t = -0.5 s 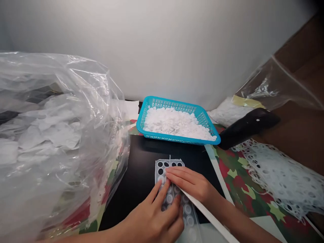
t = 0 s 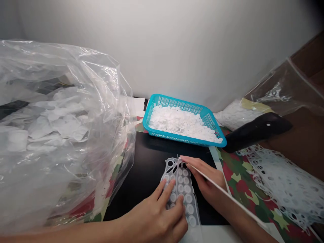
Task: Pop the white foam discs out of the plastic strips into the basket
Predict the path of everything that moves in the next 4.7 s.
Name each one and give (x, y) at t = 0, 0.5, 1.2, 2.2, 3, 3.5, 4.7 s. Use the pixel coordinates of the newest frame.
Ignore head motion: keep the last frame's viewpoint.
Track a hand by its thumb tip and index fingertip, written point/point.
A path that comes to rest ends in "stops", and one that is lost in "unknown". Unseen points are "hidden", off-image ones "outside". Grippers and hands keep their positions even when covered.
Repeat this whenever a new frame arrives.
translucent plastic strip of white discs: (181, 194) (183, 199) (183, 199) (181, 200) (183, 201) (183, 201) (180, 201)
long flat white stick: (225, 193) (226, 205) (219, 210) (241, 198) (227, 198) (245, 188) (217, 207)
small white foam disc: hidden hidden hidden (185, 170) (189, 161) (205, 148) hidden
left hand: (180, 223)/(184, 211) (180, 221)/(187, 193) (179, 224)/(187, 193) (183, 228)/(191, 192) (184, 232)/(191, 193) (183, 233)/(191, 193) (187, 237)/(192, 210)
right hand: (192, 169)/(181, 160) (193, 183)/(180, 176) (192, 181)/(178, 173) (198, 183)/(186, 177) (199, 171)/(188, 163) (212, 161)/(206, 153) (178, 191)/(166, 186)

